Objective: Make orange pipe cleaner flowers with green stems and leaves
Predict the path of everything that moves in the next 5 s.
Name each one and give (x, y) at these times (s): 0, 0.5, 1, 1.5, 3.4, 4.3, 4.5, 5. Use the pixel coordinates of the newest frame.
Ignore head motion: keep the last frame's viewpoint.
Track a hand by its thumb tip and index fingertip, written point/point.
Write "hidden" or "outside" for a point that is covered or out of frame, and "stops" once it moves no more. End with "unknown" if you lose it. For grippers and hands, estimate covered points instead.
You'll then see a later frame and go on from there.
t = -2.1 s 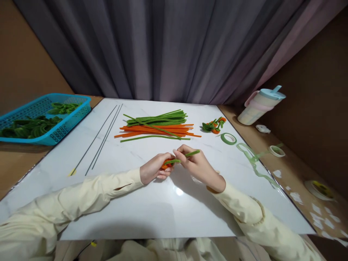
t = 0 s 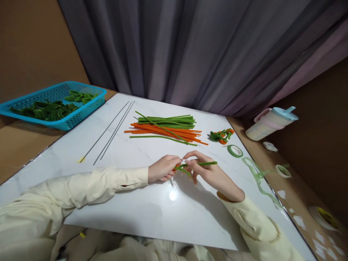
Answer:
left hand: (183, 161)/(178, 165) (183, 161)/(179, 166) (181, 161)/(179, 166) (184, 161)/(173, 166) (188, 165)/(173, 170) (183, 153)/(180, 166) (182, 153)/(178, 164) (183, 158)/(183, 161)
right hand: (186, 160)/(184, 162) (185, 166)/(183, 173) (180, 160)/(188, 172) (185, 174)/(182, 176) (179, 169)/(177, 176) (174, 169)/(181, 184) (174, 166)/(189, 184) (180, 165)/(192, 177)

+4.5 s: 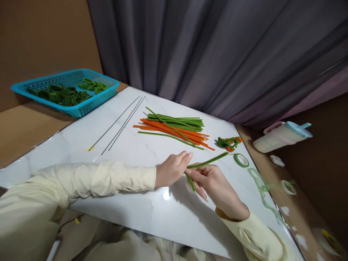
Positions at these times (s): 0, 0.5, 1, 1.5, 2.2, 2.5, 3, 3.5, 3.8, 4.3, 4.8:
orange pipe cleaner flower with green stem: (186, 170) (191, 168) (188, 167) (190, 166) (192, 166) (192, 167) (191, 170) (191, 176) (190, 177) (187, 172) (189, 167)
left hand: (192, 155)/(187, 166) (194, 161)/(193, 164) (196, 161)/(194, 165) (193, 172)/(198, 166) (196, 173)/(189, 166) (197, 172)/(193, 167) (198, 174)/(193, 172) (194, 178)/(192, 180) (194, 177)/(194, 178) (195, 169)/(192, 171) (190, 150)/(194, 162)
right hand: (184, 168)/(198, 188) (190, 168)/(201, 181) (211, 159)/(209, 154) (199, 169)/(194, 170) (198, 174)/(199, 175) (199, 172)/(199, 173) (200, 174)/(196, 173) (199, 170)/(197, 163) (196, 168)/(195, 163) (198, 184)/(198, 192) (205, 174)/(199, 177)

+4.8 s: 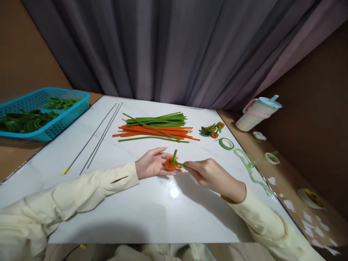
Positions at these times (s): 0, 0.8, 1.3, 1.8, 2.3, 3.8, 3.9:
orange pipe cleaner flower with green stem: (172, 164) (165, 161) (165, 161) (163, 163) (161, 166) (164, 165) (164, 164)
thin wooden stick: (190, 169) (189, 168) (192, 160) (190, 151) (183, 166) hidden hidden
left hand: (169, 148)/(177, 158) (168, 154)/(173, 158) (166, 156)/(172, 158) (171, 152)/(174, 161) (169, 148)/(168, 161) (168, 155)/(169, 158) (168, 155)/(169, 157)
right hand: (188, 167)/(184, 171) (195, 168)/(195, 166) (191, 163)/(189, 162) (192, 155)/(185, 144) (187, 166)/(183, 168) (177, 174)/(171, 172) (177, 174)/(171, 172)

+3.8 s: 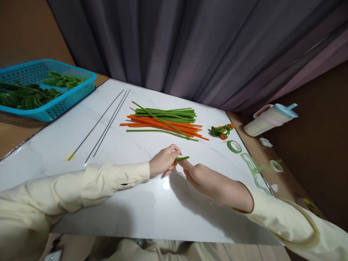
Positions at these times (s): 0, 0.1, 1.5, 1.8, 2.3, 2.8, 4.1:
thin wooden stick: hidden hidden (201, 188) (202, 188) (208, 191) (210, 196) (205, 172)
left hand: (180, 152)/(181, 155) (179, 152)/(181, 155) (175, 153)/(180, 154) (175, 152)/(180, 154) (176, 153)/(180, 155) (176, 154)/(179, 154) (182, 154)/(189, 160)
right hand: (189, 173)/(180, 170) (189, 173)/(181, 169) (181, 168)/(177, 168) (180, 166)/(176, 166) (181, 167)/(178, 169) (191, 174)/(187, 179) (181, 166)/(183, 170)

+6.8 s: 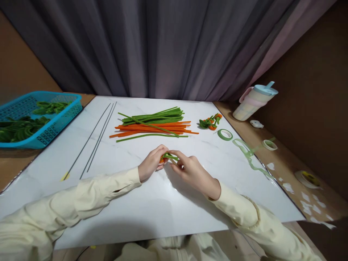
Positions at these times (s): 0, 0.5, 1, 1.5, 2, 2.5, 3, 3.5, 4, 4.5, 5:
thin wooden stick: (188, 170) hidden hidden hidden hidden hidden hidden (198, 187) (197, 186) (194, 186) (188, 189)
left hand: (169, 148)/(168, 155) (168, 150)/(173, 154) (168, 152)/(176, 154) (168, 152)/(176, 152) (167, 152)/(175, 153) (166, 151)/(172, 157) (166, 150)/(170, 158) stops
right hand: (173, 164)/(166, 153) (174, 165)/(166, 152) (174, 166)/(166, 155) (172, 166)/(165, 160) (172, 164)/(165, 162) (171, 163)/(169, 164) (169, 163)/(166, 164) (171, 164)/(166, 163) (169, 163)/(166, 165) (167, 163)/(168, 169) (166, 163)/(164, 166)

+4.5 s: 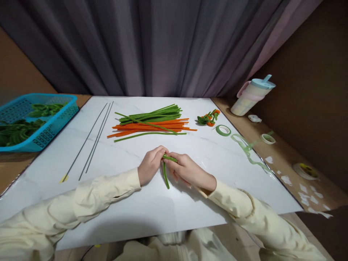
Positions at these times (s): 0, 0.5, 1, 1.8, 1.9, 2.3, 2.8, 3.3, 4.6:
orange pipe cleaner flower with green stem: (164, 158) (164, 159) (158, 151) (162, 163) (163, 162) (169, 153) (170, 157) (172, 158) (171, 154)
thin wooden stick: (192, 183) (187, 186) (191, 175) (183, 164) (184, 162) (190, 154) (194, 155) (193, 155) (192, 150)
left hand: (165, 149)/(169, 157) (165, 150)/(169, 157) (163, 145)/(165, 150) (171, 157)/(168, 163) (171, 152)/(171, 160) (168, 160)/(176, 150) (174, 151)/(173, 152) (173, 156)/(177, 153) (169, 155)/(175, 149)
right hand: (165, 161)/(166, 166) (164, 161)/(163, 164) (171, 155)/(166, 158) (166, 166)/(170, 168) (167, 164)/(171, 167) (173, 155)/(174, 157) (175, 157)/(179, 152) (177, 154)/(180, 158) (180, 155)/(182, 157)

